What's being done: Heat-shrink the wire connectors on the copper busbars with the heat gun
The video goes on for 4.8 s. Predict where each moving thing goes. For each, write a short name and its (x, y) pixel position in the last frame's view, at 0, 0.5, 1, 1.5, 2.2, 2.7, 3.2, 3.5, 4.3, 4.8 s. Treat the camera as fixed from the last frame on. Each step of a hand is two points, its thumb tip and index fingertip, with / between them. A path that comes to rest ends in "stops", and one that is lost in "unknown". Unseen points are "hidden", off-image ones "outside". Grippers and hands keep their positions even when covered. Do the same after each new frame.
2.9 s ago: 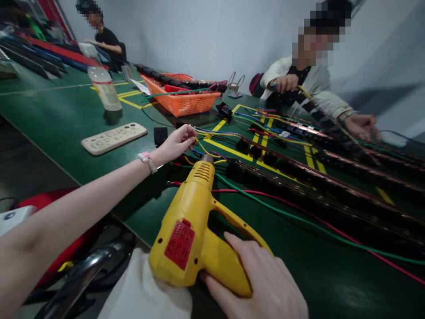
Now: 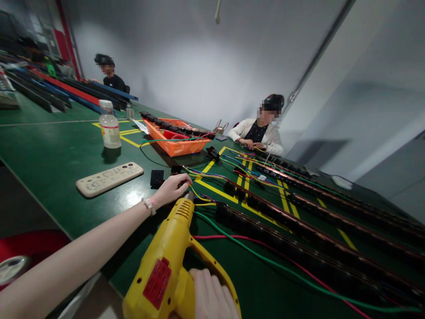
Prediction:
yellow heat gun: hidden (168, 258) (165, 261) (166, 261) (172, 260) (177, 260) (178, 256) (180, 258) (170, 251) (168, 255)
left hand: (189, 183)/(192, 185) (188, 184)/(190, 186) (185, 185)/(188, 187) (186, 184)/(188, 186) (186, 184)/(188, 186) (184, 186)/(187, 187) (184, 187)/(186, 189) (184, 187)/(185, 190) stops

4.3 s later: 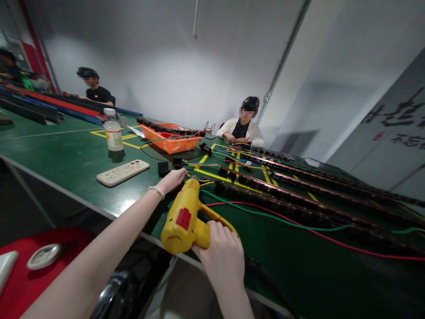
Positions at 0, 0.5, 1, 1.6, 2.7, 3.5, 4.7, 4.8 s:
yellow heat gun: (186, 213) (186, 213) (176, 208) (189, 213) (193, 214) (199, 219) (185, 216) (182, 215)
right hand: (198, 240)/(207, 232) (203, 248)/(213, 233) (189, 240)/(202, 227) (208, 245)/(216, 229) (213, 228)/(217, 240) (230, 231)/(226, 236) (214, 228)/(211, 234) (210, 227)/(208, 234)

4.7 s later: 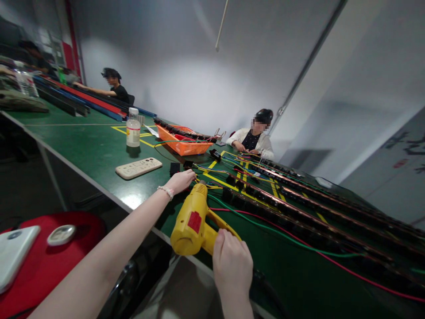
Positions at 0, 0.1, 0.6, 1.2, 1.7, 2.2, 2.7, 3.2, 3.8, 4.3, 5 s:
yellow heat gun: (195, 217) (191, 216) (192, 216) (192, 217) (214, 225) (214, 225) (207, 223) (194, 223) (194, 222) (213, 231) (207, 224)
right hand: (222, 232)/(218, 239) (218, 231)/(214, 238) (204, 247)/(212, 230) (204, 248)/(215, 233) (225, 258)/(236, 243) (225, 258)/(231, 244) (218, 254)/(217, 239) (206, 251)/(206, 234) (207, 251)/(207, 234) (228, 259)/(224, 242) (219, 254)/(219, 236)

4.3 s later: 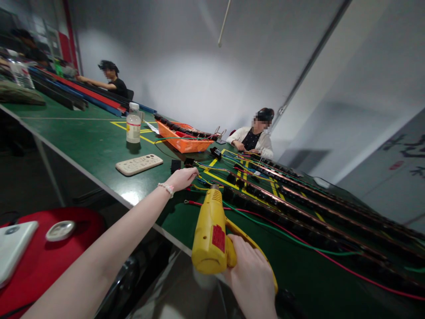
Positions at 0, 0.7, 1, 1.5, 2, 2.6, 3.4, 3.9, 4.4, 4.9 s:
yellow heat gun: (214, 229) (208, 222) (192, 216) (192, 216) (207, 222) (218, 226) (189, 219) (190, 219) (207, 223) (220, 227)
right hand: (229, 257)/(226, 239) (220, 251)/(220, 233) (205, 244)/(205, 227) (206, 244)/(205, 225) (223, 251)/(220, 232) (233, 257)/(230, 238) (200, 247)/(203, 228) (205, 248)/(204, 229) (223, 251)/(221, 234) (232, 256)/(232, 238)

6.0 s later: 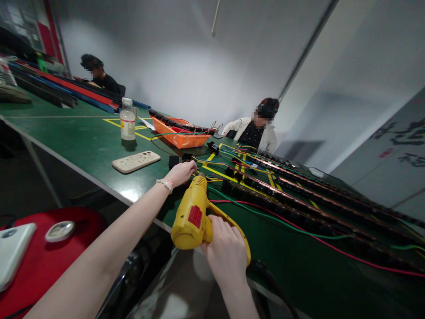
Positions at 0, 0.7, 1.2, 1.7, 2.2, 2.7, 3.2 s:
yellow heat gun: (195, 211) (227, 226) (230, 234) (228, 234) (213, 229) (205, 205) (186, 202)
bunch of yellow and blue busbar wires: (200, 173) (202, 177) (206, 179) (207, 180) (204, 177) (199, 174) (203, 179)
left hand: (193, 170)/(195, 170) (194, 172)/(197, 173) (203, 175)/(196, 180) (200, 177)/(199, 176) (200, 172)/(199, 171) stops
right hand: (208, 235)/(208, 219) (238, 243)/(239, 229) (245, 246)/(239, 227) (241, 243)/(239, 224) (232, 243)/(231, 229) (221, 223)/(224, 212) (196, 227)/(203, 211)

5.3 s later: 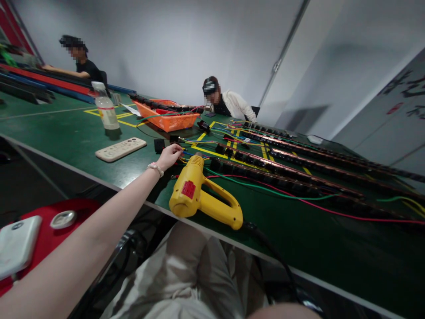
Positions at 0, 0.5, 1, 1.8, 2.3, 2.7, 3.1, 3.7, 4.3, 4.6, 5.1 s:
yellow heat gun: (191, 186) (190, 185) (178, 184) (190, 187) (197, 189) (190, 187) (176, 184) (188, 185) (198, 191) stops

